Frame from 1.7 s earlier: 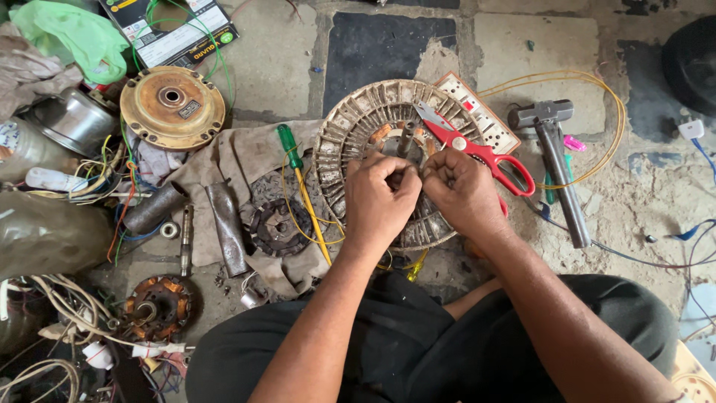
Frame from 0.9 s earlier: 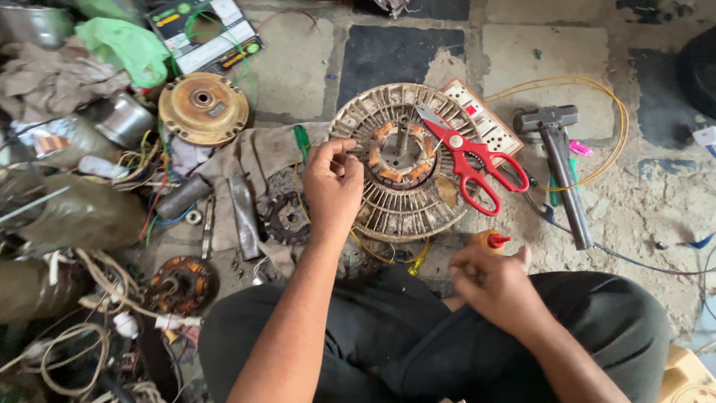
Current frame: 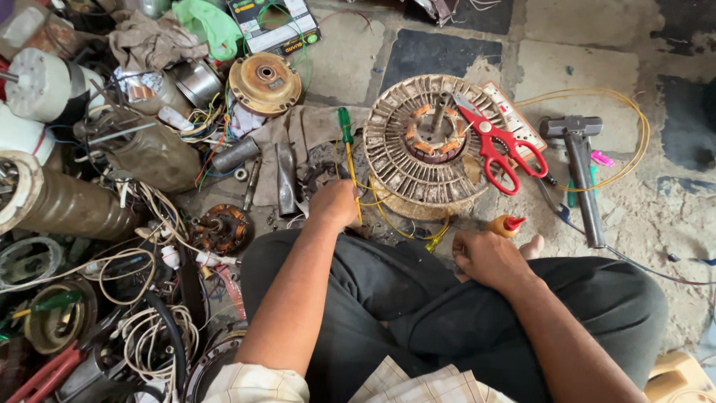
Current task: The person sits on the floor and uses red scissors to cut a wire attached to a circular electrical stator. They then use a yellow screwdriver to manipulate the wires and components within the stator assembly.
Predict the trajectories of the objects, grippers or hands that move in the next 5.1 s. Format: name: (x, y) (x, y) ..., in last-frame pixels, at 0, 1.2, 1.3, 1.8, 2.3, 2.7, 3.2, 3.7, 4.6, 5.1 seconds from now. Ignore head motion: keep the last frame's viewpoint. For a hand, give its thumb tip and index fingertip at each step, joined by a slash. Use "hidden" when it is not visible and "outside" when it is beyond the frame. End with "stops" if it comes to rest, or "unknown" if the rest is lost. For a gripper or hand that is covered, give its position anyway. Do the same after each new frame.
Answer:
yellow test lead wires: (386, 221) (380, 233) (383, 244) (341, 220) (375, 208) (375, 209) (363, 213) (363, 210) (429, 195) (417, 211)
black plug with yellow cord: (549, 180) (549, 180) (549, 180) (549, 180) (549, 180) (549, 180) (562, 157) (533, 128) (521, 137) (521, 137)
left hand: (353, 197)/(354, 192) (345, 192)/(322, 186) (344, 193)/(335, 188) (300, 151)/(306, 150) (341, 144)/(348, 140) (337, 138)/(344, 141) (323, 144)/(322, 147) (327, 140)/(327, 143) (421, 198)/(420, 192) (375, 156)/(381, 149)
right hand: (461, 257)/(460, 251) (426, 249)/(416, 239) (419, 261)/(408, 251) (442, 282)/(428, 254) (496, 207)/(493, 183) (600, 152)/(601, 146) (557, 170)/(563, 160) (535, 136)/(534, 128) (435, 211)/(421, 203) (532, 145)/(532, 140)

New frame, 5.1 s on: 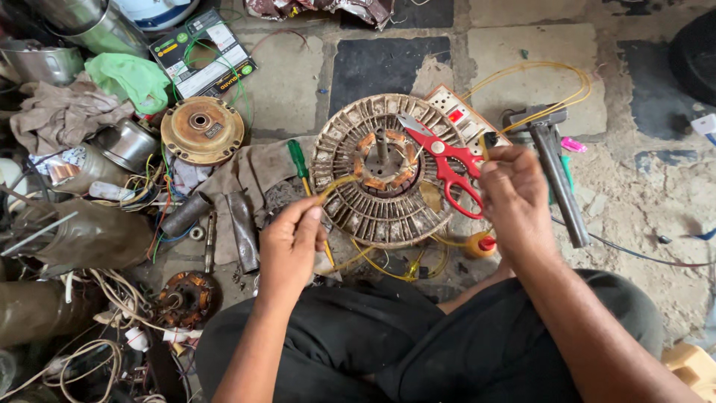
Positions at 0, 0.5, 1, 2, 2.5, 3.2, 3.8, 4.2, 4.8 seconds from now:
left hand: (319, 208)/(326, 196) (345, 193)/(342, 191) (350, 194)/(345, 188) (348, 194)/(344, 187) (357, 199)/(354, 193) (361, 211)/(359, 207) (341, 211)/(339, 210) stops
right hand: (489, 166)/(490, 159) (465, 186)/(460, 179) (447, 196)/(441, 188) (450, 195)/(445, 189) (490, 160)/(483, 151) (489, 161)/(481, 153) (489, 161)/(482, 156) (485, 166)/(477, 161) (464, 179)/(456, 174)

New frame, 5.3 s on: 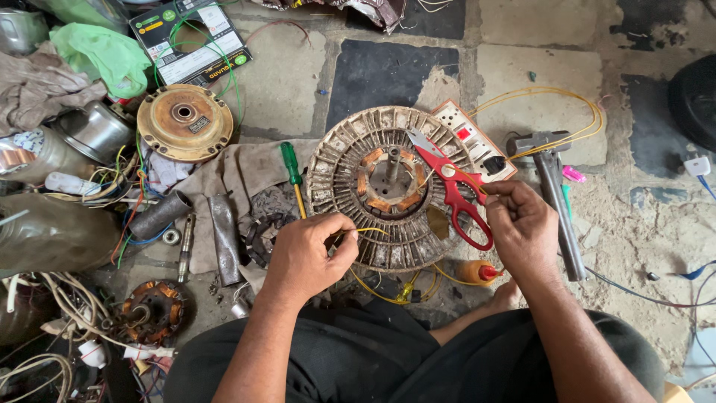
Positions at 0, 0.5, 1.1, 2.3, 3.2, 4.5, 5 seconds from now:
left hand: (353, 233)/(350, 229) (353, 233)/(349, 230) (343, 230)/(340, 226) (356, 222)/(355, 216) (356, 231)/(354, 226) (354, 237)/(354, 233) (359, 249)/(357, 244)

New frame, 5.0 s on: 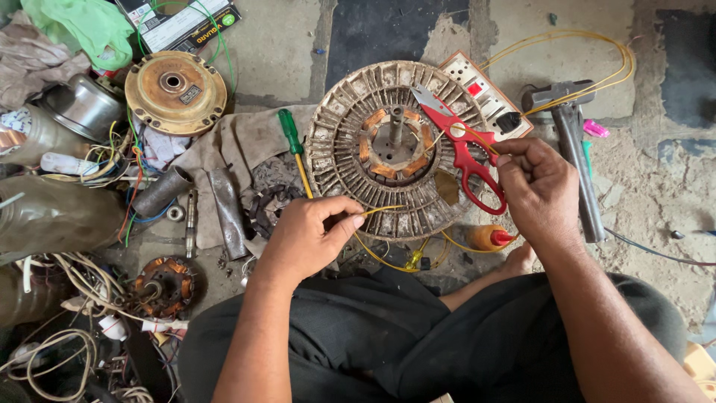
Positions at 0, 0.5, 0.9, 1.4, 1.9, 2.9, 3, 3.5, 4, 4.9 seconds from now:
yellow test lead wires: (380, 260) (381, 259) (380, 260) (377, 258) (380, 260) (381, 258) (381, 258) (372, 255) (401, 246) (344, 228)
left hand: (360, 220)/(358, 215) (361, 228)/(356, 225) (360, 210)/(359, 206) (349, 192)/(348, 187) (344, 190)/(342, 187) (347, 189)/(345, 185) (347, 189)/(344, 186) (326, 193)/(328, 198) (395, 258)/(396, 259) (308, 184)/(314, 188)
right hand: (506, 160)/(497, 152) (506, 160)/(498, 152) (505, 159)/(497, 151) (507, 161)/(497, 152) (509, 159)/(502, 152) (506, 158)/(499, 151) (507, 157)/(498, 150) (524, 152)/(514, 146) (409, 265)/(414, 263) (413, 220)/(439, 166)

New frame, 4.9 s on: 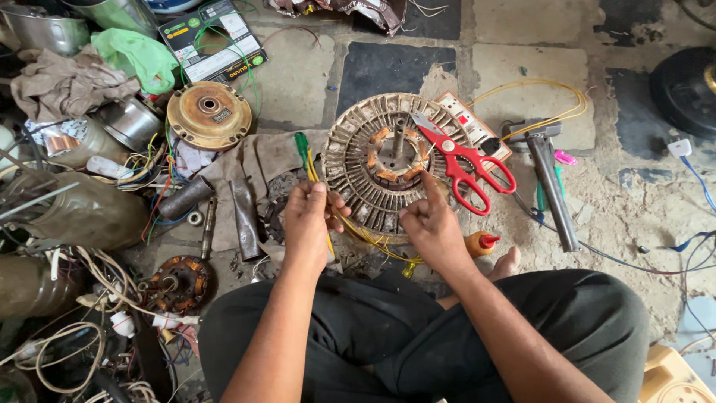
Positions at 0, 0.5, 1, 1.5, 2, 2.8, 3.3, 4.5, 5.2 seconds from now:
yellow test lead wires: (347, 224) (349, 227) (348, 226) (348, 229) (346, 239) (340, 236) (338, 234) (340, 234) (345, 226)
right hand: (405, 217)/(427, 174) (393, 227)/(393, 193) (406, 214)/(419, 169) (413, 209)/(415, 169) (392, 141)/(393, 119) (405, 150)/(400, 108) (409, 151)/(405, 120) (420, 154)/(425, 141) (436, 140)/(415, 130)

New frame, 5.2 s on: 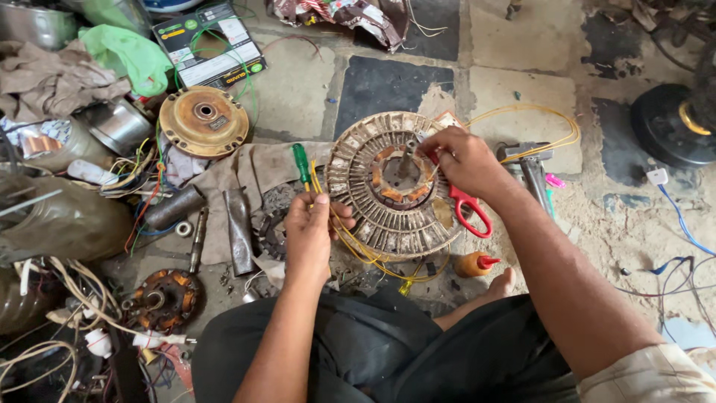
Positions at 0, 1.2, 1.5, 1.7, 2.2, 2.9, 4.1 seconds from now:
yellow test lead wires: (349, 240) (349, 238) (349, 238) (355, 238) (380, 230) (522, 168) (523, 168)
left hand: (322, 195)/(325, 200) (324, 195)/(327, 199) (323, 194)/(326, 199) (329, 203)/(332, 207) (385, 237)/(384, 234) (382, 179)/(375, 169) (366, 160)/(383, 155)
right hand: (441, 157)/(421, 146) (441, 129)/(439, 114) (448, 216)/(447, 205) (398, 254)/(393, 238) (394, 252)/(390, 239) (531, 166)/(517, 167) (531, 164)/(515, 165)

